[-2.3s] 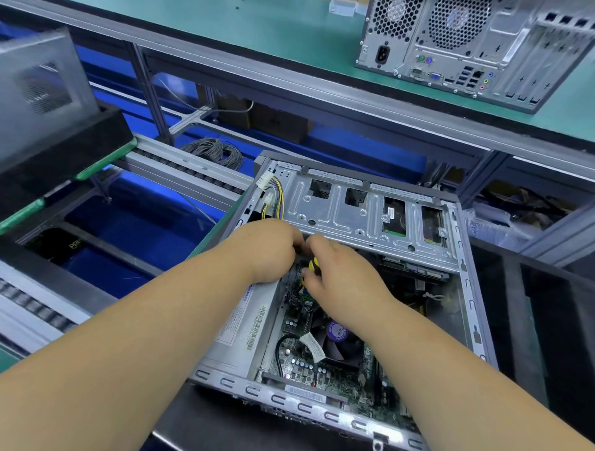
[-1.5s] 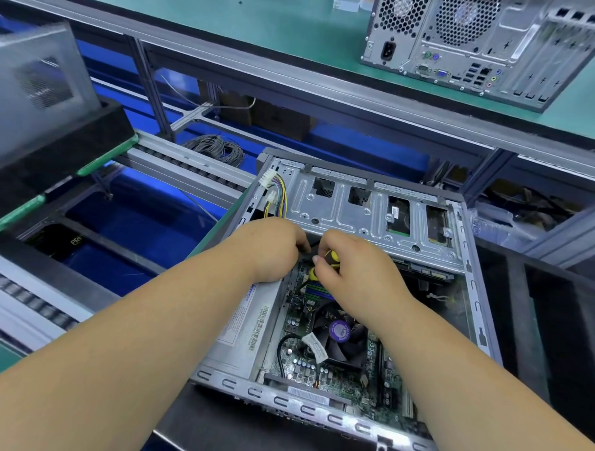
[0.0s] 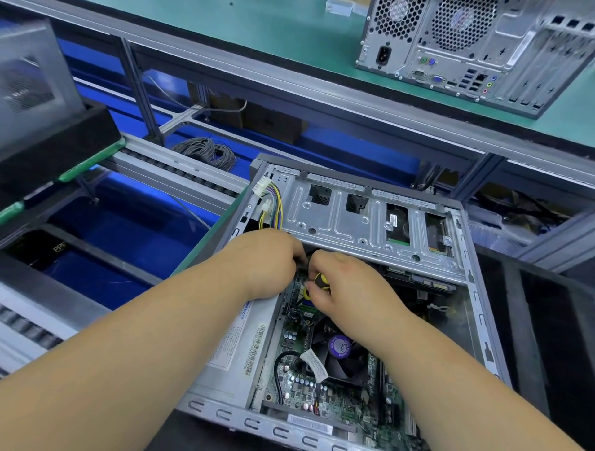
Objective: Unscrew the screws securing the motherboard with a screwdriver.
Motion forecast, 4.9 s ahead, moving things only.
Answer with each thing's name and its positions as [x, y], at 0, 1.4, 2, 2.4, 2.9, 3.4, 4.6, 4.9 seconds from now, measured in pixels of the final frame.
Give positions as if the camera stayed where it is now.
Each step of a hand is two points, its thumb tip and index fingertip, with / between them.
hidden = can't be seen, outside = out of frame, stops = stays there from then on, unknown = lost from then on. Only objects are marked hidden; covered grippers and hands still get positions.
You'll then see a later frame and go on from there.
left hand: [285, 260]/[308, 266] [286, 261]/[305, 269] [284, 261]/[300, 272] [285, 260]/[297, 270] [283, 260]/[298, 267] [282, 262]/[302, 266] [285, 262]/[302, 270] [283, 260]/[296, 271]

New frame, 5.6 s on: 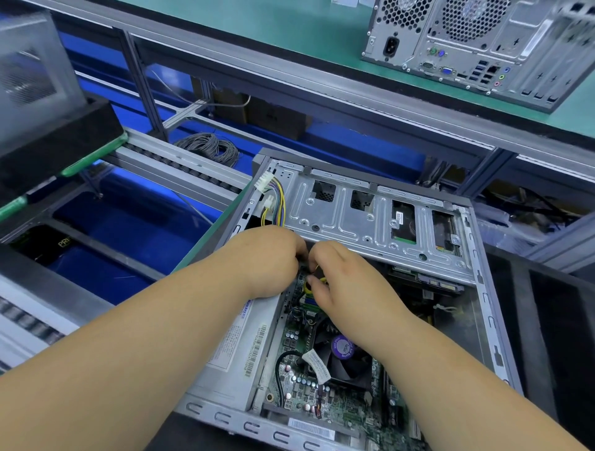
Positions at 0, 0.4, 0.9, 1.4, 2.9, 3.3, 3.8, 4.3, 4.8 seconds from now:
yellow and black screwdriver: [314, 279] [311, 277] [316, 278] [318, 274] [314, 277] [309, 286] [316, 279] [353, 263] [533, 281]
left hand: [286, 258]/[299, 268] [286, 259]/[296, 268] [286, 258]/[303, 264] [288, 256]/[307, 265] [287, 260]/[303, 264] [286, 257]/[303, 266] [287, 257]/[307, 266] [305, 272]/[317, 262] [380, 285]/[384, 289]
right hand: [309, 276]/[314, 266] [311, 283]/[306, 265] [306, 276]/[315, 260] [311, 275]/[314, 263] [304, 271]/[319, 262] [312, 281]/[308, 267] [315, 275]/[319, 266] [355, 255]/[356, 254] [568, 273]/[555, 276]

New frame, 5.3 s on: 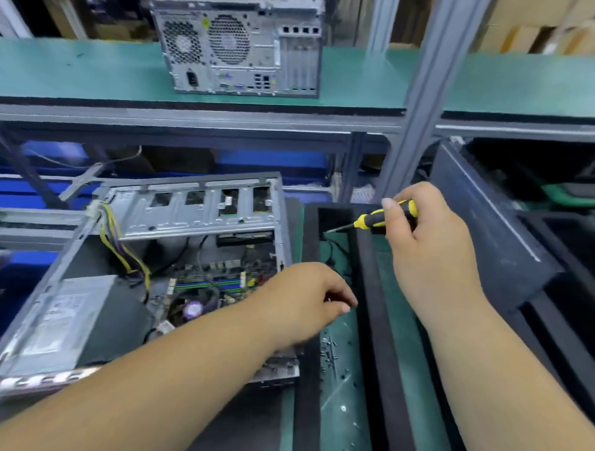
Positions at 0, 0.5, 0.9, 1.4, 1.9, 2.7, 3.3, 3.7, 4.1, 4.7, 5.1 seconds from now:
yellow and black screwdriver: [374, 219] [300, 227] [144, 272] [127, 309] [134, 325] [120, 325] [122, 326] [120, 328] [125, 324] [121, 322] [126, 324]
left hand: [348, 305]/[356, 301] [246, 261]/[257, 253] [120, 275]/[132, 263] [109, 283]/[123, 265] [97, 271]/[120, 266] [85, 270]/[110, 264] stops
right hand: [389, 199]/[392, 213] [307, 220]/[310, 225] [138, 267]/[146, 266] [124, 314]/[130, 306] [127, 331]/[139, 320] [113, 336]/[112, 322] [117, 334]/[124, 324] [115, 335]/[111, 325] [117, 328]/[120, 320] [110, 334]/[135, 314] [109, 334]/[132, 316]

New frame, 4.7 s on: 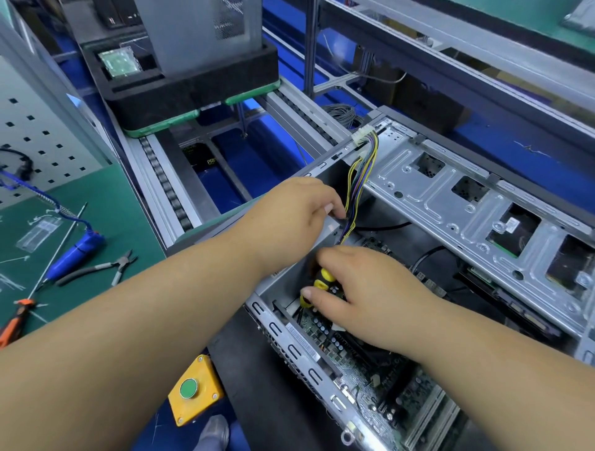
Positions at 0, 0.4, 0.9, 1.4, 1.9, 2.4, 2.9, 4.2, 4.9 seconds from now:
yellow and black screwdriver: [317, 285] [318, 288] [320, 286] [320, 285] [320, 286] [319, 287] [314, 291] [321, 293] [478, 246]
left hand: [320, 203]/[342, 212] [321, 202]/[342, 212] [322, 202]/[342, 213] [324, 202]/[342, 212] [324, 202]/[342, 212] [322, 202]/[342, 213] [324, 203]/[342, 212] [324, 202]/[341, 211] [376, 257]/[390, 233]
right hand: [303, 291]/[331, 286] [302, 288]/[326, 283] [301, 283]/[330, 280] [309, 285]/[317, 271] [316, 293]/[324, 275] [303, 290]/[323, 276] [307, 298]/[308, 281] [308, 295]/[314, 285] [494, 227]/[497, 233]

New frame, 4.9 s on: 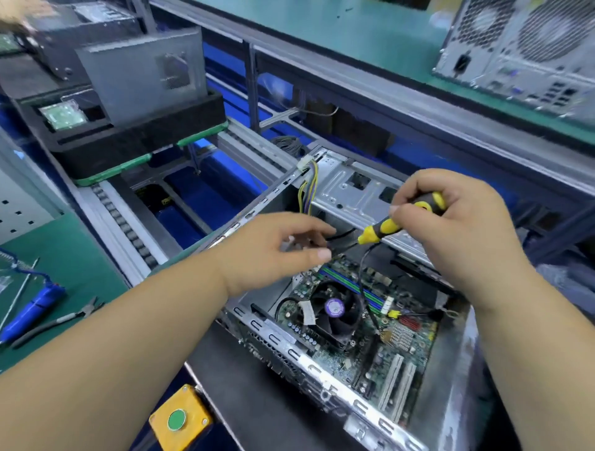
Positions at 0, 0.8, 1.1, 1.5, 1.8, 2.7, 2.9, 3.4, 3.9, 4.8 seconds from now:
yellow and black screwdriver: [386, 228] outside outside [496, 278] [385, 251] [339, 244] [339, 244] [338, 240] [323, 235] [325, 235]
left hand: [326, 250]/[334, 232] outside [573, 448]/[594, 444] [413, 287]/[416, 291] [322, 228]/[331, 228] [312, 189]/[329, 193] [317, 193]/[334, 199] stops
right hand: [392, 214]/[395, 217] outside outside [497, 264]/[497, 272] [383, 249]/[384, 245] [334, 237]/[343, 237] [335, 239]/[343, 237] [327, 229]/[345, 246] [316, 230]/[332, 225] [340, 242]/[335, 230]

